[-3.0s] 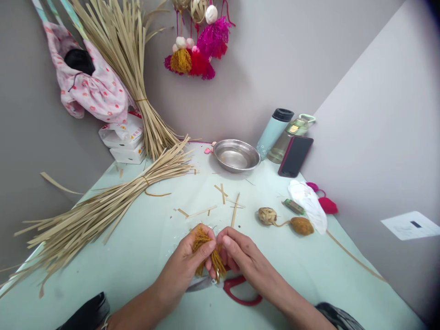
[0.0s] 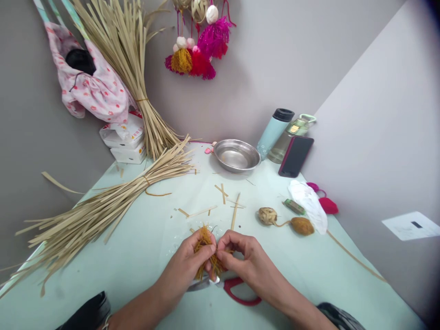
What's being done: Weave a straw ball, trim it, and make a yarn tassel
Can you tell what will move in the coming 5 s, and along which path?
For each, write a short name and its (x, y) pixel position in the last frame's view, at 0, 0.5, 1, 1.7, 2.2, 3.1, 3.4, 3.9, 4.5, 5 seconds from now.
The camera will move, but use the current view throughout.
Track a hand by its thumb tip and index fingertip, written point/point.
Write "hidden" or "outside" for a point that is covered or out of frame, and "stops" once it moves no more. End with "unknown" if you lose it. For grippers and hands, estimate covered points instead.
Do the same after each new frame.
left hand: (218, 243)/(215, 250) (216, 237)/(214, 243) (221, 246)/(220, 250) (217, 239)/(217, 243) (215, 238)/(216, 241) (216, 237)/(216, 246) (217, 237)/(215, 245) (219, 241)/(219, 249) (217, 239)/(217, 244) (213, 234)/(214, 240)
right hand: (216, 250)/(220, 258) (216, 248)/(221, 256) (224, 234)/(224, 247) (227, 230)/(226, 240) (220, 238)/(224, 250) (216, 247)/(219, 255) (215, 245)/(221, 253) (225, 234)/(225, 246) (222, 236)/(225, 246) (215, 248)/(218, 254)

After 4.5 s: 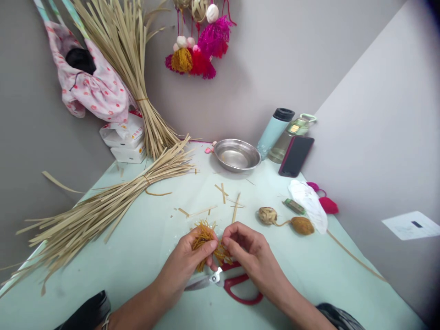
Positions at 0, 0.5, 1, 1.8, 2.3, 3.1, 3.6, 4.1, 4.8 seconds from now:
right hand: (222, 236)/(226, 246) (215, 247)/(218, 253) (222, 236)/(224, 250) (220, 245)/(222, 250) (216, 245)/(222, 253) (227, 228)/(227, 233) (221, 236)/(224, 246) (217, 243)/(221, 252) (221, 237)/(223, 248)

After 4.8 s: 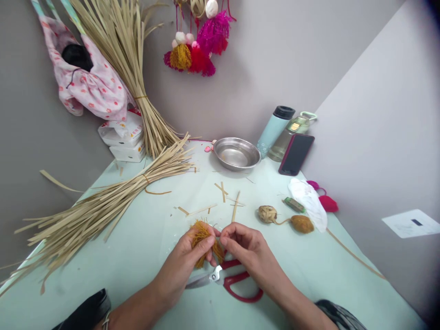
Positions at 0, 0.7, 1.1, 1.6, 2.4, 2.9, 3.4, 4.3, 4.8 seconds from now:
left hand: (213, 234)/(216, 238) (216, 236)/(217, 243) (221, 242)/(219, 249) (219, 239)/(218, 248) (214, 232)/(216, 239) (221, 241)/(218, 244) (216, 236)/(216, 242) (217, 237)/(217, 243) (217, 240)/(216, 246)
right hand: (221, 235)/(223, 246) (214, 246)/(224, 251) (221, 236)/(227, 246) (225, 233)/(229, 241) (217, 242)/(221, 250) (221, 237)/(223, 253) (222, 235)/(224, 245) (220, 235)/(223, 249) (217, 240)/(220, 250)

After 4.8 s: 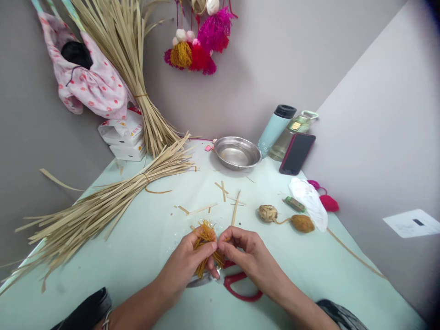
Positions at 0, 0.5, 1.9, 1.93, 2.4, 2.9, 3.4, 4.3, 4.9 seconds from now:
left hand: (218, 239)/(216, 245) (216, 235)/(217, 241) (220, 237)/(218, 240) (220, 238)/(218, 241) (212, 231)/(213, 236) (212, 230)/(213, 234) (215, 234)/(217, 240) (213, 238)/(213, 242) (214, 235)/(215, 244)
right hand: (218, 239)/(221, 249) (216, 241)/(220, 253) (222, 241)/(226, 248) (222, 240)/(226, 248) (213, 255)/(210, 260) (214, 249)/(217, 261) (222, 233)/(224, 248) (216, 245)/(217, 251) (215, 244)/(218, 251)

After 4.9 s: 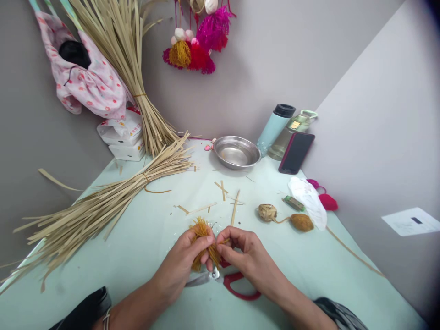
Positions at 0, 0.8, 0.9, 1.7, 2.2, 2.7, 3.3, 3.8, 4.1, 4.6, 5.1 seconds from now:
right hand: (214, 243)/(217, 251) (219, 236)/(223, 243) (219, 235)/(222, 241) (219, 234)/(222, 245) (231, 222)/(228, 225) (219, 234)/(224, 243) (217, 242)/(222, 247) (215, 241)/(221, 249) (213, 243)/(218, 250) (219, 235)/(223, 248) (218, 236)/(221, 247)

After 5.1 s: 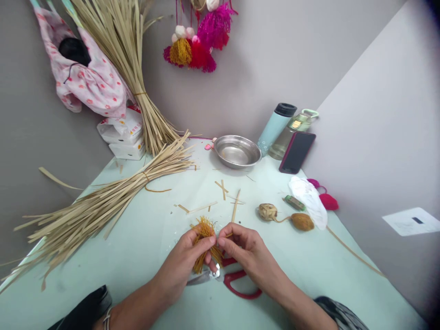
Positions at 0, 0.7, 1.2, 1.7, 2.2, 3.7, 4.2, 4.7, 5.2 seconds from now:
right hand: (219, 235)/(221, 246) (214, 243)/(219, 251) (216, 236)/(223, 245) (214, 240)/(219, 249) (214, 241)/(219, 251) (217, 237)/(218, 250) (224, 228)/(224, 239) (220, 233)/(222, 250) (215, 241)/(219, 248)

